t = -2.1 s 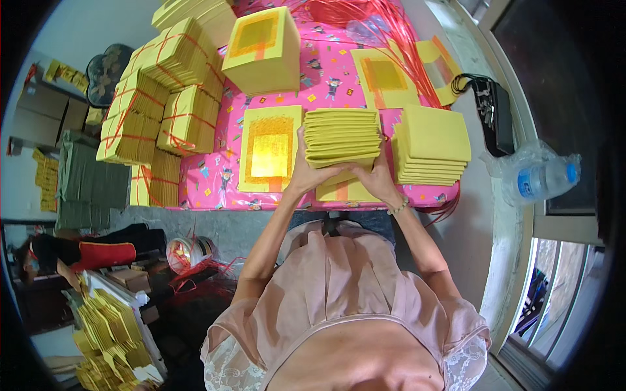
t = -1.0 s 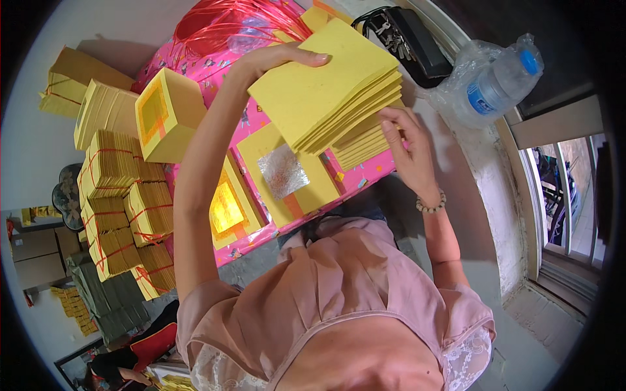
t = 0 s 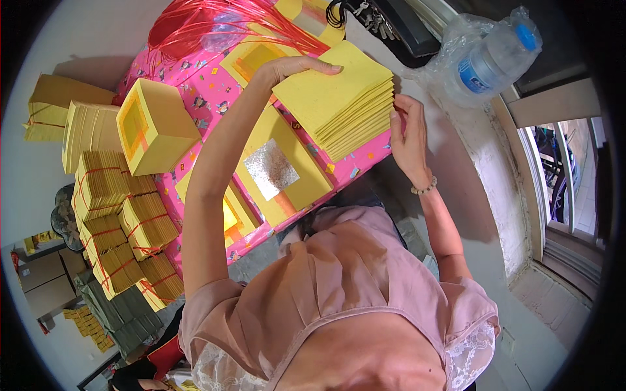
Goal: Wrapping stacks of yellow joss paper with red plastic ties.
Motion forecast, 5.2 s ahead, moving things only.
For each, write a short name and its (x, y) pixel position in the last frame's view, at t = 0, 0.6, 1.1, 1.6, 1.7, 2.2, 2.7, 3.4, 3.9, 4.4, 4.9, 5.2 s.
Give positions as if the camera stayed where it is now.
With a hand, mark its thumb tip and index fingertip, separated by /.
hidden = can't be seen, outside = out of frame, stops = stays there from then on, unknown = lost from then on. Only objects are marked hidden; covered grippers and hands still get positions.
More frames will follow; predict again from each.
stack of folded yellow joss paper: (335, 96) (342, 103) (337, 106) (347, 104) (348, 105) (350, 105) (353, 105) (361, 108) stops
red plastic tie: hidden hidden hidden hidden hidden hidden hidden (406, 81) (364, 104) (368, 109) (361, 106) (356, 114)
left hand: (341, 72)/(343, 82) (351, 80)/(347, 86) (356, 87)/(349, 85) (347, 86)/(345, 92) (348, 88)/(343, 91) (354, 93)/(348, 96) (349, 94)/(327, 44) (350, 96)/(342, 65) (349, 95)/(345, 67) (352, 93)/(345, 78) (348, 87)/(343, 78) (350, 88)/(341, 77)
right hand: (395, 113)/(397, 99) (402, 108)/(406, 88) (362, 107)/(363, 83) (350, 139)/(386, 128) (345, 137)/(385, 129) (343, 141)/(385, 128) (406, 125)/(406, 112) (416, 102)/(421, 101) (384, 138)/(388, 135) (375, 140)/(354, 143) (375, 135)/(373, 144) (381, 138)/(372, 147)

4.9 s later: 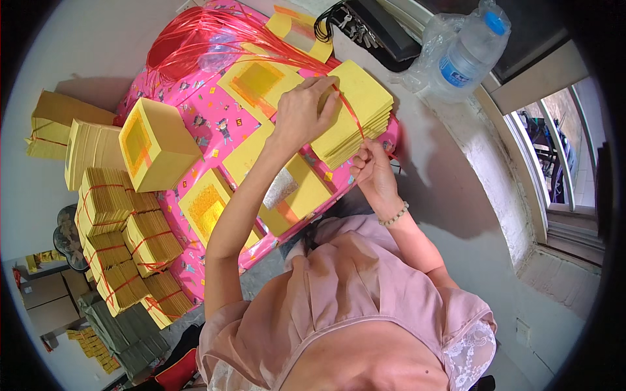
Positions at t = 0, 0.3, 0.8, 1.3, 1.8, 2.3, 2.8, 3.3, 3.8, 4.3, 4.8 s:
stack of folded yellow joss paper: (352, 112) (352, 112) (352, 112) (352, 112) (352, 112) (337, 112) (336, 112) (334, 117) (334, 114) (302, 104) (325, 91)
red plastic tie: (352, 112) (348, 121) (345, 114) (338, 109) (336, 110) (337, 119) (335, 119) (326, 123) (339, 156) (367, 42) (339, 33)
left hand: (338, 96)/(333, 88) (340, 97)/(331, 87) (335, 91)/(321, 81) (322, 77)/(306, 78) (312, 77)/(300, 71) (308, 76)/(312, 79) (324, 95)/(324, 94) (324, 90)/(328, 87) (296, 101)/(306, 92) (258, 73)/(260, 76) (265, 92)/(269, 94)
right hand: (368, 139)/(367, 148) (373, 141)/(366, 151) (363, 129)/(355, 140) (362, 131)/(354, 139) (363, 133)/(354, 140) (370, 148)/(361, 153) (368, 149)/(359, 153) (366, 149)/(359, 152) (386, 110)/(381, 112) (348, 51)/(341, 51) (336, 48)/(334, 51)

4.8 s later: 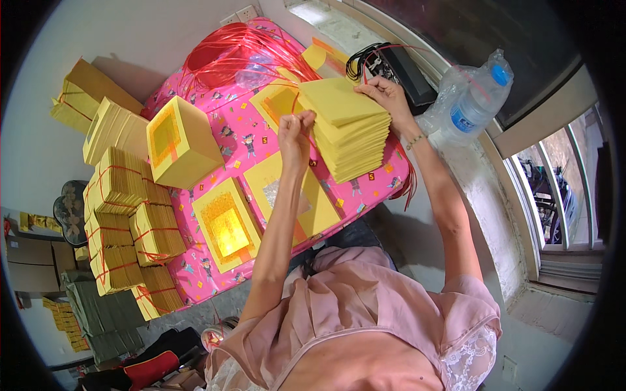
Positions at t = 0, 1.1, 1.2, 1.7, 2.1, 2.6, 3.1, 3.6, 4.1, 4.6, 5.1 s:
stack of folded yellow joss paper: (347, 125) (360, 148) (360, 148) (360, 148) (360, 148) (360, 148) (360, 148) (360, 148) (360, 148) (360, 148) (365, 144)
red plastic tie: (366, 74) (333, 115) (334, 112) (339, 115) (344, 111) (346, 114) (342, 115) (344, 111) (350, 129) (350, 117) (352, 117)
left hand: (294, 117)/(297, 119) (340, 133)/(343, 132) (335, 120)/(341, 123) (349, 118)/(349, 115) (352, 115)/(352, 117) (346, 116)/(347, 116) (347, 116)/(347, 117) (347, 111)/(349, 112) (354, 130)/(355, 123) (349, 123)/(344, 119) (350, 125)/(346, 121)
right hand: (361, 88)/(359, 90) (356, 112)/(356, 114) (357, 112)/(357, 114) (361, 121)/(360, 116) (361, 120)/(360, 116) (371, 122)/(378, 123) (370, 122)/(379, 124) (359, 121)/(371, 123) (368, 121)/(372, 124) (394, 104)/(381, 107) (406, 121)/(386, 122)

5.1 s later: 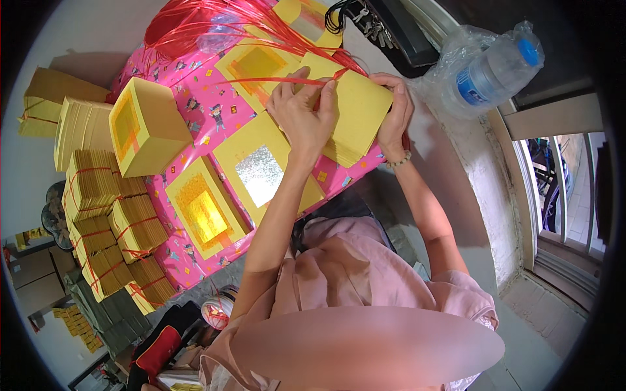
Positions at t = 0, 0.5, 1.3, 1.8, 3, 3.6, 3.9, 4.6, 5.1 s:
stack of folded yellow joss paper: (350, 112) (348, 111) (335, 116) (331, 114) (338, 117) (338, 117) (338, 117) (332, 118) (328, 115)
red plastic tie: (335, 78) (328, 87) (327, 101) (317, 92) (341, 88) (340, 89) (339, 92) (329, 100) (320, 100)
left hand: (332, 88)/(327, 83) (324, 96)/(323, 89) (313, 115)/(315, 109) (308, 99)/(307, 95) (337, 107)/(338, 101) (327, 119)/(326, 117) (323, 120)/(323, 120) (302, 95)/(308, 99) (289, 67)/(292, 77)
right hand: (402, 84)/(376, 83) (374, 90)/(371, 81) (360, 110)/(361, 95) (384, 113)/(369, 94) (346, 63)/(354, 63) (349, 60)/(360, 62) (351, 61)/(360, 65) (396, 105)/(394, 110) (375, 139)/(368, 140)

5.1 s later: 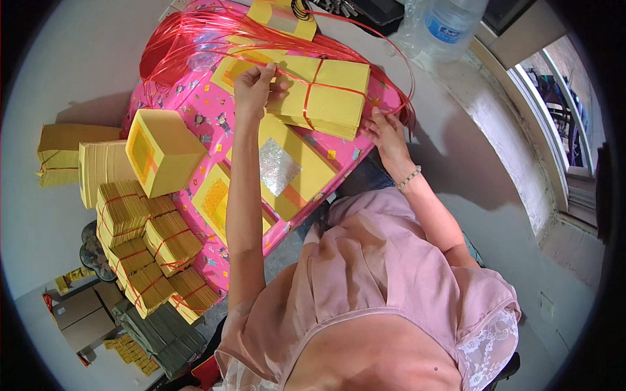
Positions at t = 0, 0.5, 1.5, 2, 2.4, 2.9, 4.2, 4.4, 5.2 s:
stack of folded yellow joss paper: (321, 96) (321, 99) (305, 85) (324, 84) (324, 93) stops
red plastic tie: (311, 84) (315, 90) (298, 82) (323, 79) (276, 96) (270, 94) (279, 96) (292, 100) (284, 96)
left hand: (273, 62)/(279, 71) (273, 76)/(279, 81) (252, 99)/(260, 96) (266, 105)/(275, 101) (273, 107)/(278, 99) (274, 103)/(279, 95) (271, 95)/(280, 86) (284, 100)/(284, 92) (280, 105)/(280, 102)
right hand: (375, 108)/(369, 111) (373, 115)/(370, 117) (361, 44)/(356, 46) (363, 41)/(359, 42) (292, 89)/(291, 83) (267, 89)/(269, 86) (283, 101)/(288, 92) (290, 100)/(293, 95) (290, 82)/(295, 74)

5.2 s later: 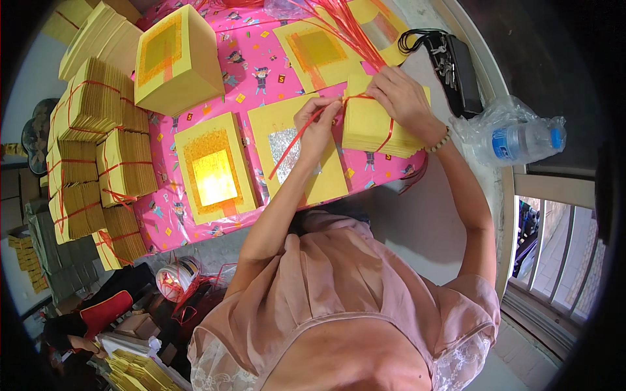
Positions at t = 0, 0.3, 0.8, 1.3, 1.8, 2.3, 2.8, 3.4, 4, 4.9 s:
stack of folded yellow joss paper: (381, 120) (381, 120) (381, 120) (381, 120) (381, 120) (381, 120) (381, 120) (381, 120) (381, 120) (394, 113)
red plastic tie: (350, 98) (351, 100) (354, 102) (357, 100) (350, 82) (353, 91) (356, 105) (350, 102) (349, 104) (396, 92)
left hand: (337, 102)/(338, 99) (339, 104)/(341, 105) (331, 102)/(333, 104) (334, 93)/(335, 93) (349, 89)/(350, 89) (348, 86)/(352, 91) (346, 102)/(348, 98) (347, 99)/(351, 94) (334, 113)/(333, 112) (330, 93)/(356, 92)
right hand: (370, 92)/(377, 89) (378, 97)/(385, 96) (380, 99)/(386, 98) (381, 98)/(388, 96) (358, 92)/(363, 88) (365, 94)/(365, 86) (359, 99)/(362, 94) (360, 99)/(360, 95) (371, 92)/(378, 91) (438, 125)/(423, 117)

